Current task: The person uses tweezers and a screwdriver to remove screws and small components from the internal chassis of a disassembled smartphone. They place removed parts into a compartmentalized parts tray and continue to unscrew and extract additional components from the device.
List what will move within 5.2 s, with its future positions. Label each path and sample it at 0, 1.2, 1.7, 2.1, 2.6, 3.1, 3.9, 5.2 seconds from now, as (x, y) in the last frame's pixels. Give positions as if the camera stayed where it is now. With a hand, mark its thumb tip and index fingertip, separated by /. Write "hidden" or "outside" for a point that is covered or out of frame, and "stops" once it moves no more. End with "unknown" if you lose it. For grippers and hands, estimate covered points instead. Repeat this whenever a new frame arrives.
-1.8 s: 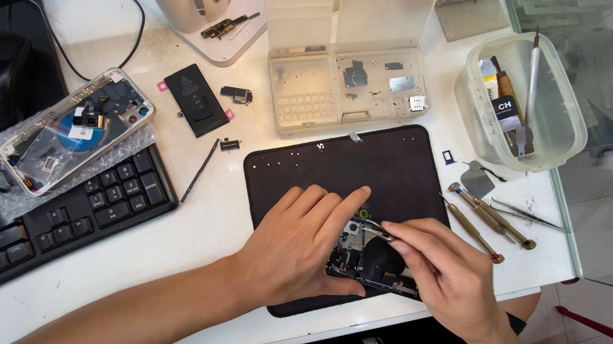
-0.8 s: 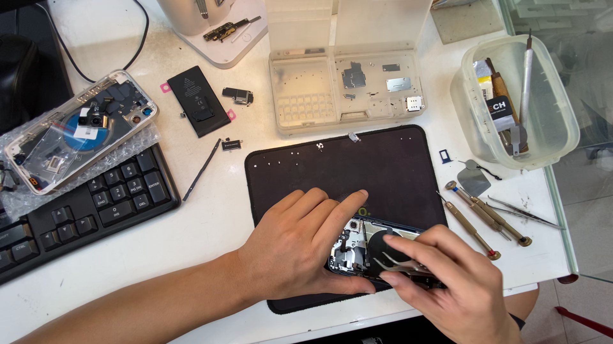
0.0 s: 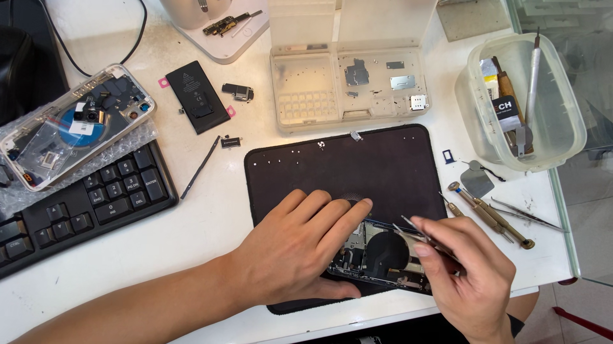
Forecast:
curved metal tweezers: (436, 246) (393, 250) (393, 251) (393, 251) (394, 252) (395, 248) (403, 245) (379, 263)
right hand: (415, 239)/(424, 218) (382, 255)/(373, 239) (386, 256)/(375, 237) (386, 257)/(377, 239) (387, 255)/(375, 238) (386, 261)/(373, 236) (393, 252)/(391, 229) (373, 268)/(371, 245)

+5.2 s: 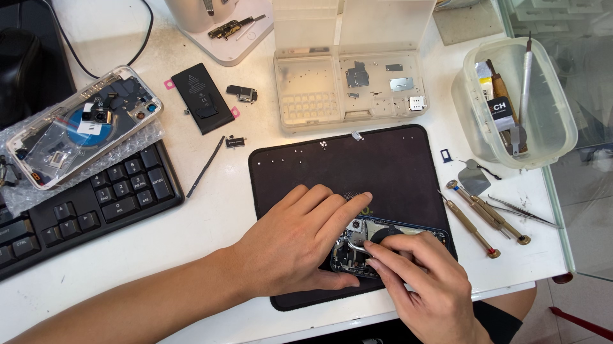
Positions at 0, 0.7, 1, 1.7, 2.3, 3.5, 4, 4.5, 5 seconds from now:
curved metal tweezers: (379, 258) (374, 264) (374, 264) stops

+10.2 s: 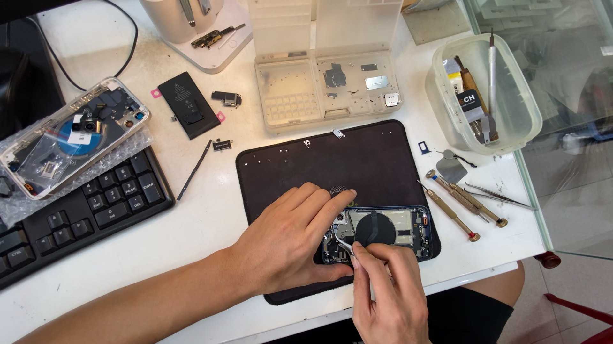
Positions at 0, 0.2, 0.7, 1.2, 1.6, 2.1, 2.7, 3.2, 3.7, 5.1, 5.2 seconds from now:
left hand: (344, 279)/(348, 195) (345, 276)/(348, 192) (344, 277)/(348, 195) (345, 280)/(347, 193) (343, 279)/(348, 194) (345, 280)/(347, 196) (345, 279)/(347, 195) (345, 279)/(340, 209) stops

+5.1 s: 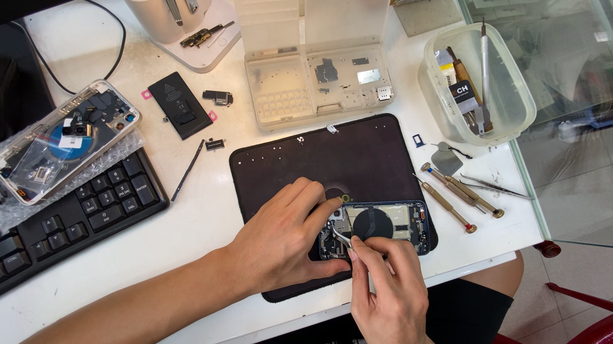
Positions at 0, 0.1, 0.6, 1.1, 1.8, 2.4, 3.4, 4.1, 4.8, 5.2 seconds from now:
curved metal tweezers: (355, 252) (355, 252) (355, 252) (355, 250) (359, 251) (363, 254) (370, 244) (376, 211) (173, 181) (411, 186)
open blue smartphone chassis: (372, 230) (372, 230) (371, 230) (371, 229) (370, 230) (370, 228) (368, 228) (358, 233) (357, 241) (371, 227)
small black flex cable component: hidden hidden hidden hidden hidden hidden (342, 227) (328, 198) (234, 182) (183, 174)
left hand: (341, 273)/(335, 203) (341, 273)/(335, 203) (341, 275)/(335, 203) (341, 274)/(335, 202) (342, 274)/(334, 202) (341, 272)/(335, 201) (340, 272)/(331, 199) (338, 272)/(330, 203) (335, 273)/(324, 210) (339, 272)/(338, 189)
right hand: (354, 254)/(355, 238) (354, 254)/(356, 239) (352, 254)/(355, 238) (352, 253)/(354, 238) (352, 250)/(354, 236) (356, 255)/(360, 238) (356, 244)/(357, 230) (351, 212)/(350, 195) (170, 195)/(176, 180) (389, 201)/(379, 184)

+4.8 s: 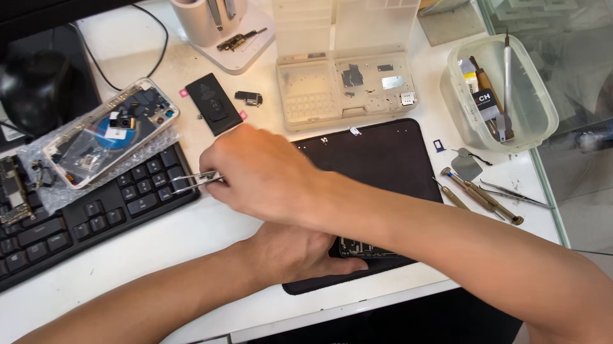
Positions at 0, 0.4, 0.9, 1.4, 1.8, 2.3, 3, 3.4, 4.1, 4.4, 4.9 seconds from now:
curved metal tweezers: (211, 178) (436, 192) (383, 257) (450, 221) (426, 266) (408, 258) (460, 216) (462, 208) stops
open blue smartphone chassis: (378, 243) (394, 229) (393, 225) (393, 227) (394, 230) (393, 230) (395, 229) (403, 228) (405, 225) (397, 227) (396, 224)
small black flex cable component: (270, 180) (222, 170) stops
left hand: (356, 272)/(347, 211) (361, 271)/(363, 191) (362, 266)/(364, 190) (363, 268)/(363, 193) (364, 273)/(366, 194) (366, 273)/(363, 190) (368, 272)/(361, 193) (377, 273)/(360, 190) (378, 264)/(359, 186) (371, 268)/(364, 192) (367, 268)/(356, 186)
right hand: (209, 190)/(214, 177) (414, 204)/(404, 187) (385, 262)/(363, 229) (433, 219)/(423, 194) (399, 249)/(396, 230) (391, 244)/(391, 223) (448, 213)/(457, 195) (451, 204)/(458, 185) (477, 197)/(478, 181) (480, 193)/(486, 178) (515, 203)/(519, 188)

